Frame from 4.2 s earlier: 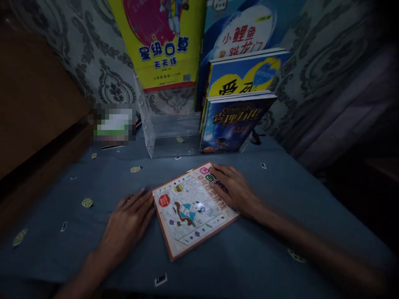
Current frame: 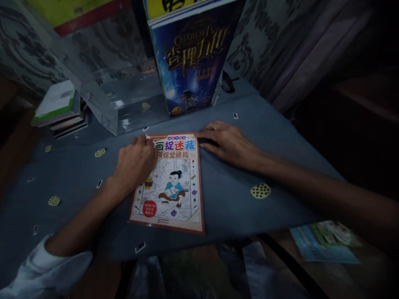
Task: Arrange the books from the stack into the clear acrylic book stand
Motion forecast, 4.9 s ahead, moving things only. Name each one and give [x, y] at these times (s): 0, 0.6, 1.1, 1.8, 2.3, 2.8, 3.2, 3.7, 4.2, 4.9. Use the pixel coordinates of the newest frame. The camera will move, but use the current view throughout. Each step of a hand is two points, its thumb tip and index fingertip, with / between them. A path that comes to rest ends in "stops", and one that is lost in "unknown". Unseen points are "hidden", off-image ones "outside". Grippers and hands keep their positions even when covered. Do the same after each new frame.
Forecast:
orange-bordered children's picture book: [170, 177] [171, 174] [171, 174] [171, 174] [171, 174] [171, 174] [169, 176] [166, 181] [169, 184] [174, 230]
left hand: [158, 146]/[151, 149] [158, 146]/[163, 136] [180, 144]/[190, 133] [188, 149]/[198, 139] [190, 165]/[204, 156] [197, 214]/[211, 192] [194, 246]/[208, 220] [183, 258]/[199, 230] [154, 235]/[160, 208] [142, 267]/[156, 249]
right hand: [201, 143]/[191, 139] [201, 139]/[186, 137] [203, 140]/[184, 124] [204, 141]/[188, 125] [204, 142]/[189, 134] [196, 143]/[187, 139] [196, 157]/[186, 148] [198, 204]/[182, 192] [191, 242]/[174, 220] [213, 292]/[188, 275]

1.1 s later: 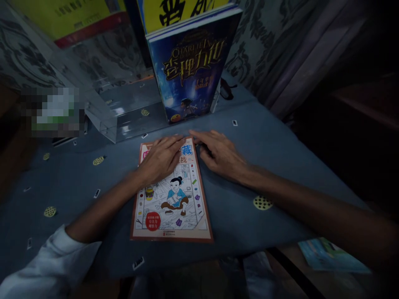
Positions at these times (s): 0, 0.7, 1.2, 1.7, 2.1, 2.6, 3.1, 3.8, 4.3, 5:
orange-bordered children's picture book: [171, 184] [171, 184] [171, 184] [171, 184] [168, 187] [164, 192] [167, 196] [172, 248] hidden [171, 162]
left hand: [179, 152]/[188, 141] [187, 158]/[197, 147] [189, 175]/[203, 165] [197, 227]/[211, 203] [194, 263]/[209, 234] [182, 277]/[199, 246] [152, 250]/[159, 221] [139, 287]/[154, 267] [105, 261]/[118, 210] [141, 162]/[119, 129]
right hand: [202, 149]/[182, 132] [203, 149]/[187, 133] [203, 150]/[188, 142] [195, 151]/[186, 146] [195, 166]/[185, 156] [198, 216]/[182, 204] [191, 257]/[173, 234] outside/[188, 298] unknown

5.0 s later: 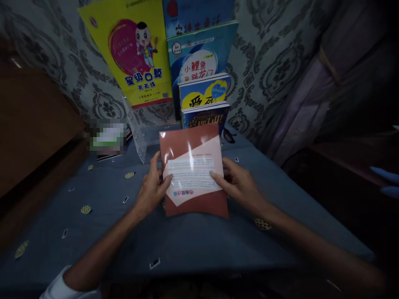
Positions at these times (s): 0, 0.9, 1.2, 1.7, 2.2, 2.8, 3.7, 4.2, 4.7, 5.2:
orange-bordered children's picture book: [193, 173] [192, 192] stops
left hand: [171, 173]/[159, 152] [169, 186]/[167, 176] [169, 180]/[168, 176] [169, 179]/[170, 166] [185, 175]/[186, 163] [197, 168]/[203, 160] [197, 169]/[202, 155] [198, 170]/[203, 160] [198, 170]/[203, 160] [202, 178]/[207, 168]
right hand: [211, 172]/[207, 167] [204, 182]/[201, 171] [205, 182]/[202, 171] [204, 181]/[197, 171] [204, 180]/[197, 171] [204, 181]/[196, 170] [200, 169]/[193, 163] [205, 182]/[197, 172] [214, 221]/[206, 189] [216, 225]/[207, 194]

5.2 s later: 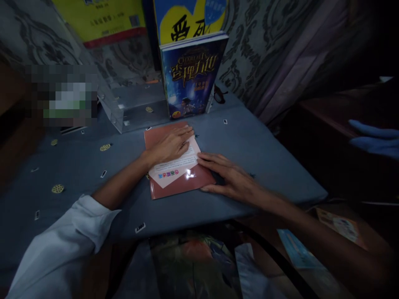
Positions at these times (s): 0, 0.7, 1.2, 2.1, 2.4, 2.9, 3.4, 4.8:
left hand: [189, 143]/[194, 132] [211, 203]/[218, 179] [159, 148]/[165, 137] [151, 168]/[156, 158] [158, 206]/[166, 190] [157, 200]/[166, 190] [157, 201]/[165, 190] [165, 147]/[165, 130]
right hand: [201, 187]/[193, 159] [205, 183]/[205, 150] [205, 182]/[196, 153] [172, 141]/[170, 128] [173, 140]/[171, 129] [137, 162]/[134, 149] [173, 144]/[174, 130] [178, 137]/[171, 126]

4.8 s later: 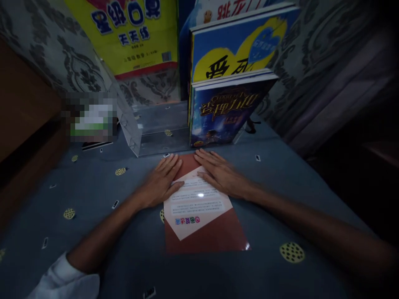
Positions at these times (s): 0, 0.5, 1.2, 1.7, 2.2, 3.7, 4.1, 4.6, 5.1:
orange-bordered children's picture book: [199, 196] [199, 196] [199, 196] [199, 196] [193, 198] [168, 154] [168, 156] [178, 170] [178, 196]
left hand: [183, 182]/[184, 160] [201, 265]/[206, 203] [203, 268]/[207, 214] [206, 263]/[208, 221] [193, 242]/[197, 228] [131, 153]/[145, 146] [132, 157]/[147, 148] [140, 183]/[159, 172] [165, 211]/[176, 189]
right hand: [198, 172]/[190, 156] [197, 171]/[189, 155] [218, 241]/[202, 208] [221, 255]/[210, 214] [228, 245]/[212, 219] [192, 164]/[181, 152] [193, 166]/[182, 160] [198, 171]/[186, 166] [200, 199]/[186, 178]

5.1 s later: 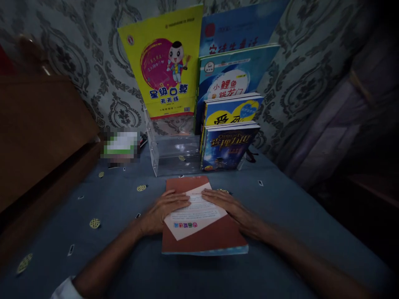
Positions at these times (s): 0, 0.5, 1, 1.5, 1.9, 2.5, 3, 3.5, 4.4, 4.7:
orange-bordered children's picture book: [196, 211] [198, 215] [198, 215] [198, 215] [198, 215] [198, 213] [191, 189] [185, 189] [179, 186] [179, 186]
left hand: [185, 224]/[193, 205] [185, 230]/[195, 207] [185, 229]/[195, 208] [185, 231]/[194, 207] [187, 233]/[196, 207] [186, 229]/[192, 208] [160, 183]/[171, 175] [156, 182]/[164, 172] [154, 189]/[155, 164] [153, 189]/[153, 161]
right hand: [215, 215]/[202, 196] [204, 205]/[190, 197] [179, 192]/[174, 180] [201, 192]/[195, 180] [206, 198]/[198, 185] [237, 236]/[223, 215] [222, 206]/[217, 200] [216, 195]/[207, 195] [208, 189]/[199, 182] [208, 188]/[198, 184]

